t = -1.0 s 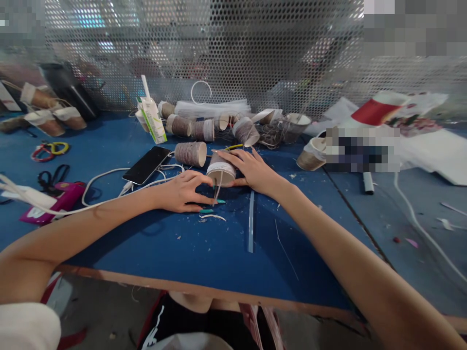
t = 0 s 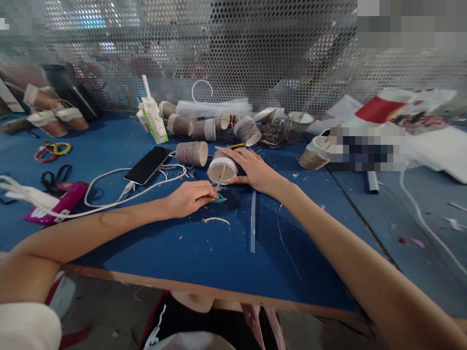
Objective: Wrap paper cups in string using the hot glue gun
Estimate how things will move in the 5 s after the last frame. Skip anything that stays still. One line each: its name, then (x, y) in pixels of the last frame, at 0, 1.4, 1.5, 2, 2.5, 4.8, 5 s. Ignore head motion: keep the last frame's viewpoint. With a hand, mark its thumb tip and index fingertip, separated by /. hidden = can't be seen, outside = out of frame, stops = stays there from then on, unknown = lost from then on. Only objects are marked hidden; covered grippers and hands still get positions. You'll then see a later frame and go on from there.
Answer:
left hand: (215, 197)/(216, 201) (212, 186)/(222, 177) (211, 185)/(222, 176) (207, 180)/(215, 176) (208, 180)/(215, 169) unknown
right hand: (222, 181)/(218, 148) (218, 170)/(212, 148) (219, 170)/(213, 148) (214, 175)/(210, 152) (222, 161)/(210, 155) (217, 179)/(213, 148) (223, 188)/(211, 149)

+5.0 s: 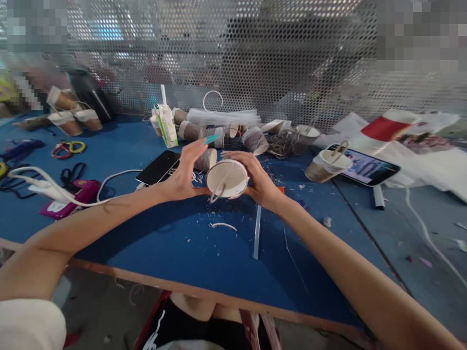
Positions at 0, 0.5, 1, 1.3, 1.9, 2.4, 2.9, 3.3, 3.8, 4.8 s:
string-wrapped paper cup with lace trim and handle: (228, 178) (218, 182) (217, 186) (216, 185) (218, 190) stops
blue hot glue gun: (285, 196) (285, 196) (280, 187) (294, 178) (266, 194) (265, 197) (265, 197) (265, 197) (267, 198) (272, 198)
left hand: (214, 196)/(207, 148) (212, 189)/(225, 172) (210, 195)/(223, 173) (211, 201)/(222, 173) stops
right hand: (234, 195)/(224, 157) (270, 180)/(271, 161) (285, 194)/(281, 188) (293, 188)/(289, 196) (254, 207)/(261, 210) (257, 213)/(265, 211) (258, 213)/(266, 212) (253, 212)/(260, 212) stops

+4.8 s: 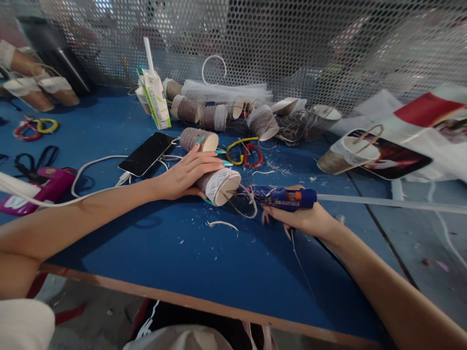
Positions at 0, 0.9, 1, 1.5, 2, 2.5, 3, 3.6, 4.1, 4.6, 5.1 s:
blue hot glue gun: (287, 197) (283, 199) (284, 199) (287, 198) (286, 199) (304, 191) (291, 180) (296, 186) stops
left hand: (207, 199)/(223, 166) (207, 199)/(223, 166) (207, 198)/(223, 166) (207, 198)/(223, 166) (208, 199)/(223, 165) (208, 195)/(221, 163) (208, 192)/(219, 158) (209, 197)/(219, 157) (210, 200)/(222, 162) stops
right hand: (260, 209)/(267, 212) (268, 211)/(282, 217) (268, 211)/(283, 216) (264, 211)/(271, 217) (270, 211)/(286, 215) (276, 202)/(275, 203) (275, 191)/(299, 175) (238, 208)/(255, 211) (241, 200)/(252, 222) (245, 197)/(249, 219) (248, 192)/(245, 212)

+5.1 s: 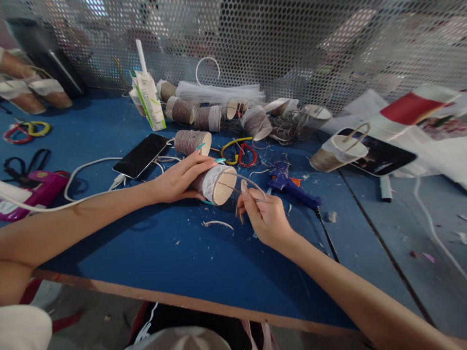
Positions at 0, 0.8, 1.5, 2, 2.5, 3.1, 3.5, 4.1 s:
string-wrapped paper cup with lace trim and handle: (216, 182) (215, 181) (214, 182) (215, 186) (216, 186) (213, 182) (206, 161) (203, 161)
left hand: (206, 201)/(219, 163) (206, 200)/(217, 162) (206, 199)/(218, 163) (203, 202)/(216, 167) (203, 204)/(217, 168) (204, 205)/(214, 162) (199, 182)/(202, 147) (213, 177)/(194, 152)
right hand: (242, 191)/(240, 211) (236, 198)/(239, 219) (235, 200)/(243, 221) (235, 203)/(251, 220) (236, 206)/(252, 220) (239, 217)/(243, 209) (276, 204)/(259, 193) (271, 186)/(256, 191)

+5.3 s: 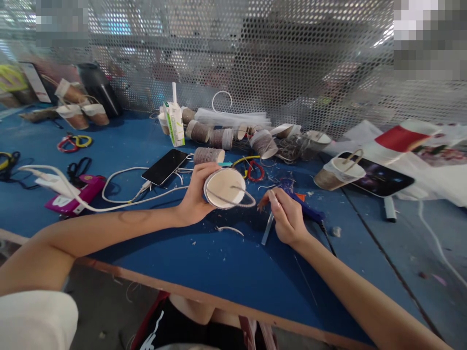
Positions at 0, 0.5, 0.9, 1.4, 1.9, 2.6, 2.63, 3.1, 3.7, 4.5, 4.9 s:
string-wrapped paper cup with lace trim and handle: (223, 188) (228, 190) (231, 175) (222, 128) (224, 136) (222, 146) stops
string-wrapped paper cup with lace trim and handle: (222, 138) (222, 138) (222, 138) (222, 138) (222, 138) (222, 138) (222, 138) (221, 132) (221, 124) (231, 110) (234, 115)
left hand: (231, 202)/(221, 168) (232, 207)/(227, 173) (228, 193)/(225, 158) (212, 148)/(221, 120) (219, 151)/(222, 129) (214, 143)/(218, 131) (212, 143)/(217, 131) (219, 136)/(223, 133) (218, 135)/(230, 117) (232, 122)/(238, 91) (232, 128)/(244, 95)
right hand: (271, 195)/(263, 206) (255, 218)/(261, 208) (251, 221)/(261, 225) (252, 219)/(260, 228) (251, 215)/(257, 225) (250, 213)/(255, 223) (250, 213)/(255, 223) (250, 209)/(255, 221) (251, 211)/(255, 222) (257, 208)/(256, 211) (265, 205)/(264, 207)

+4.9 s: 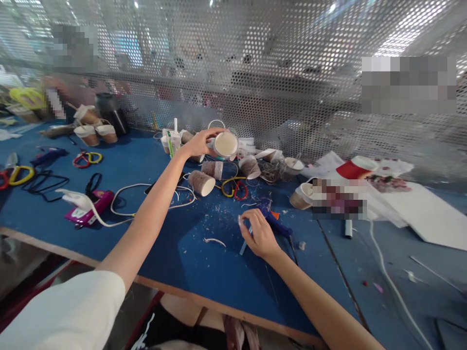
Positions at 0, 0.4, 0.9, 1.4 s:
string-wrapped paper cup with lace trim and handle: (223, 145) (233, 153) (223, 137) (220, 136)
left hand: (220, 156)/(230, 131) (227, 167)/(242, 141) (218, 136)/(222, 123) (212, 132)/(214, 131)
right hand: (242, 221)/(241, 223) (260, 157)/(250, 166) (269, 129)/(266, 149) (250, 172)/(258, 158)

